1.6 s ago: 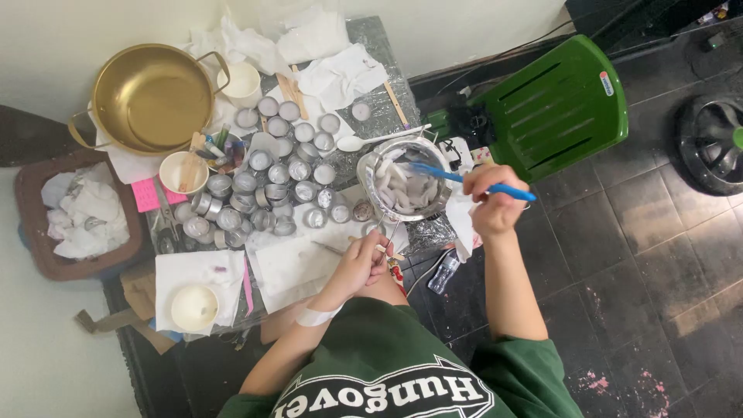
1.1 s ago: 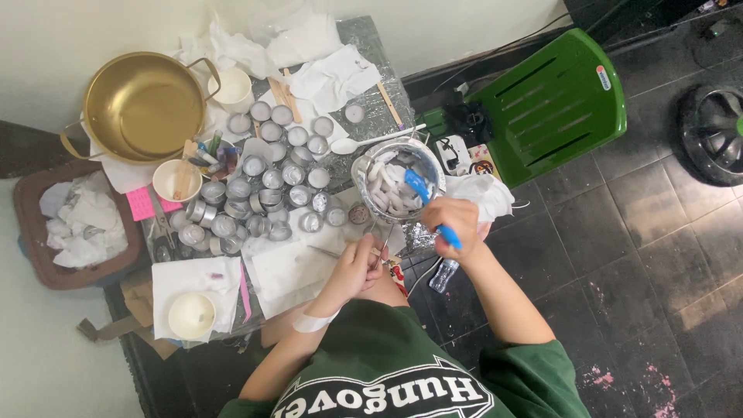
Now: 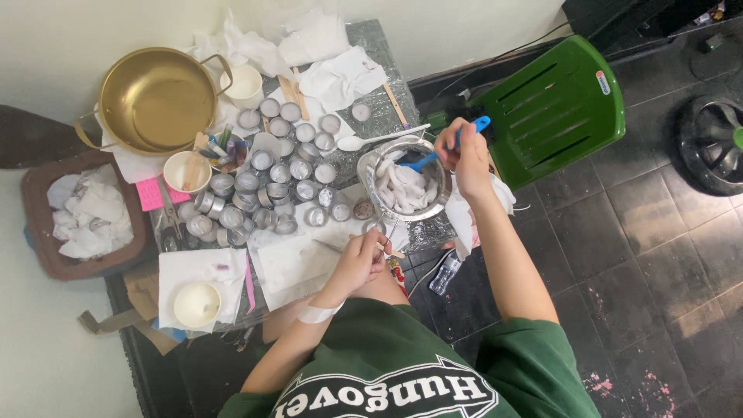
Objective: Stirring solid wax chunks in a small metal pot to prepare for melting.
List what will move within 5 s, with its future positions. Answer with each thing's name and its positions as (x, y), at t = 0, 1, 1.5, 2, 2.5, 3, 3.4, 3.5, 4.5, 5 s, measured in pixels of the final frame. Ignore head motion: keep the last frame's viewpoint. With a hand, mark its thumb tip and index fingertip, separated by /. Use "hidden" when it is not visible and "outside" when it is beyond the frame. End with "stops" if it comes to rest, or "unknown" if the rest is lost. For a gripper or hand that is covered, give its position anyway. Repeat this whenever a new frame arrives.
blue silicone spatula: (443, 147) (426, 212) (490, 191) (490, 182) (468, 160) (432, 159) (461, 161) (473, 159) (428, 168) (451, 147)
left hand: (375, 229)/(386, 252) (372, 232)/(386, 254) (367, 226)/(377, 248) (358, 221)/(366, 238) (361, 219)/(367, 242) (362, 218)/(368, 241) (363, 219)/(369, 243) (364, 219)/(370, 244) (364, 215)/(365, 235) (366, 218)/(366, 237)
right hand: (473, 122)/(452, 144) (411, 250)/(422, 235) (534, 213)/(504, 200) (505, 174)/(525, 174) (501, 136)/(501, 136) (439, 143)/(449, 139) (482, 138)/(483, 138) (504, 137)/(502, 136) (443, 168)/(447, 165) (469, 134)/(475, 131)

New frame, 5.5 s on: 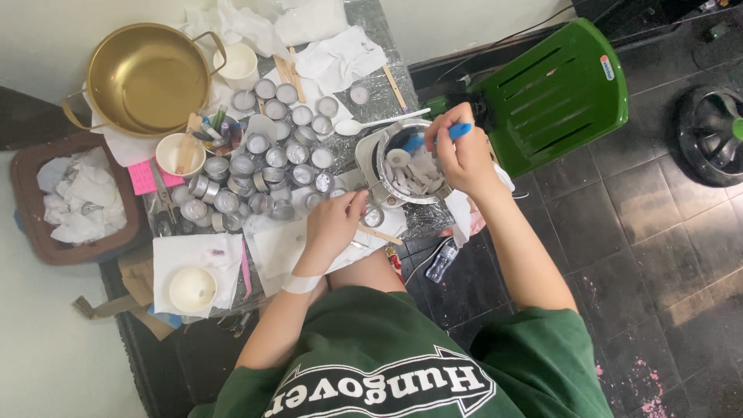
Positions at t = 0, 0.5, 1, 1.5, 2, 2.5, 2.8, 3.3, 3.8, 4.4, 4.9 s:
blue silicone spatula: (435, 137) (488, 151) (444, 157) (414, 183) (450, 156) (450, 166) (436, 164) (452, 186) (420, 166) (484, 170) (448, 161)
left hand: (364, 195)/(361, 210) (370, 206)/(374, 230) (376, 210)/(389, 228) (378, 210)/(385, 228) stops
right hand: (444, 127)/(449, 127) (531, 136)/(515, 141) (479, 128)/(464, 147) (413, 172)/(418, 187) (483, 120)/(470, 148) (473, 140)/(458, 163) (445, 138)/(439, 160) (467, 180)/(459, 192) (417, 142)/(419, 158) (514, 162)/(518, 158) (461, 133)/(463, 138)

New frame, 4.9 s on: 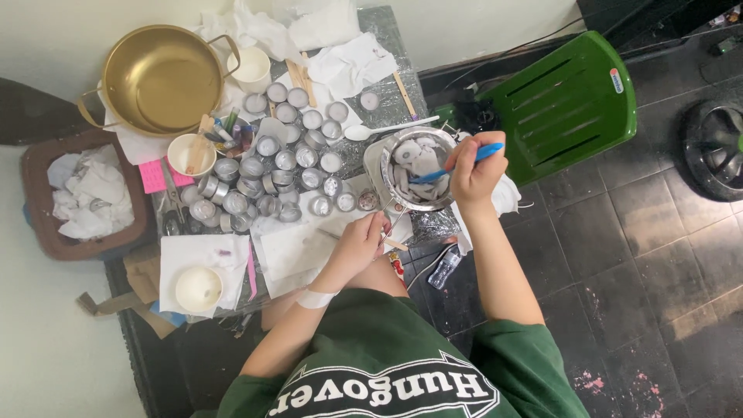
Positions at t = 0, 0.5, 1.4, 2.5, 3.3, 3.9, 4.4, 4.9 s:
blue silicone spatula: (455, 166) (454, 155) (443, 141) (474, 170) (495, 158) (501, 171) (496, 163) (484, 161)
right hand: (469, 139)/(471, 144) (475, 120)/(475, 125) (465, 108)/(467, 112) (489, 155)/(494, 152) (528, 134)/(527, 133) (539, 152)/(540, 154) (526, 135)/(521, 148) (515, 135)/(497, 147)

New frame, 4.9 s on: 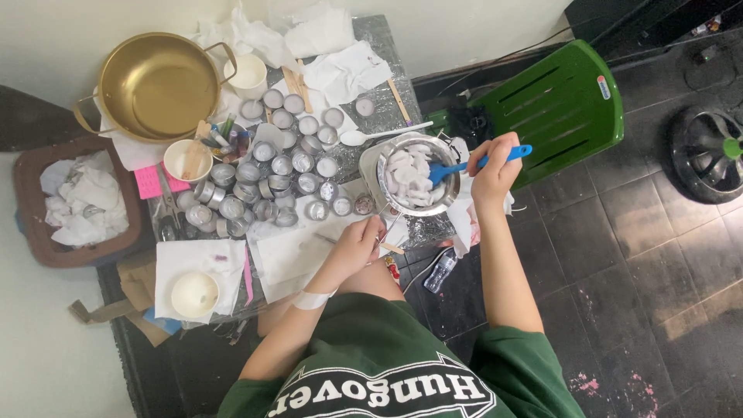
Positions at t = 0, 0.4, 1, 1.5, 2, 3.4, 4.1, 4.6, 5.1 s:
blue silicone spatula: (477, 164) (489, 183) (503, 178) (498, 166) (498, 172) (458, 180) (466, 186) (440, 176) (491, 177)
right hand: (506, 137)/(490, 150) (539, 171)/(514, 175) (566, 157)/(538, 170) (568, 147)/(539, 157) (535, 155)/(523, 157) (483, 168)/(471, 176) (510, 180)/(485, 179) (443, 161)/(441, 174) (544, 186)/(515, 171)

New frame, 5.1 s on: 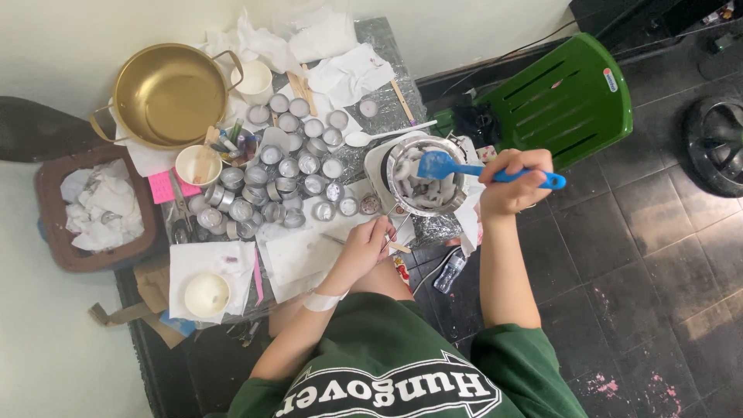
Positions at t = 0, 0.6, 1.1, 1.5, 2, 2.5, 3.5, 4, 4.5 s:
blue silicone spatula: (490, 173) (434, 181) (525, 184) (530, 186) (460, 214) (485, 174) (508, 179) (452, 206) (415, 216)
right hand: (543, 181)/(514, 167) (453, 165)/(446, 176) (588, 201)/(553, 180) (587, 205)/(555, 182) (486, 251)/(465, 222) (499, 175)/(485, 171) (574, 183)/(537, 178) (471, 250)/(448, 214) (399, 270)/(405, 235)

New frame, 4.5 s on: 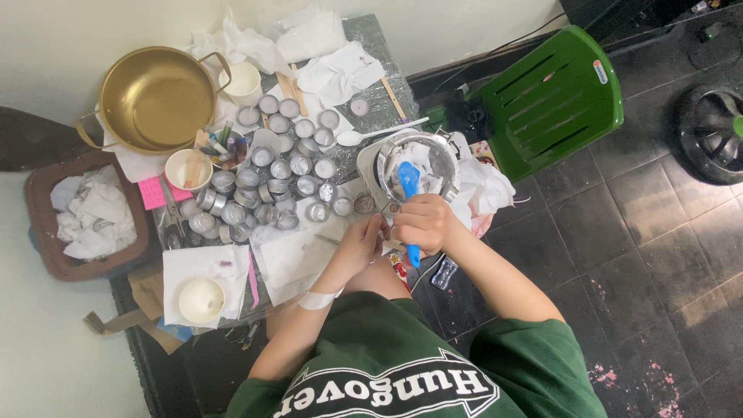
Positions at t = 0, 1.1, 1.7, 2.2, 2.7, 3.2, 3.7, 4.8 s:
blue silicone spatula: (411, 212) (458, 169) (469, 170) (457, 154) (439, 151) (424, 158) (465, 124) (432, 139)
right hand: (395, 267)/(401, 232) (501, 154)/(475, 158) (502, 151)/(480, 160) (487, 137)/(468, 148) (453, 131)/(444, 147) (425, 142)/(427, 155) (519, 89)/(488, 107) (436, 110)/(432, 129)

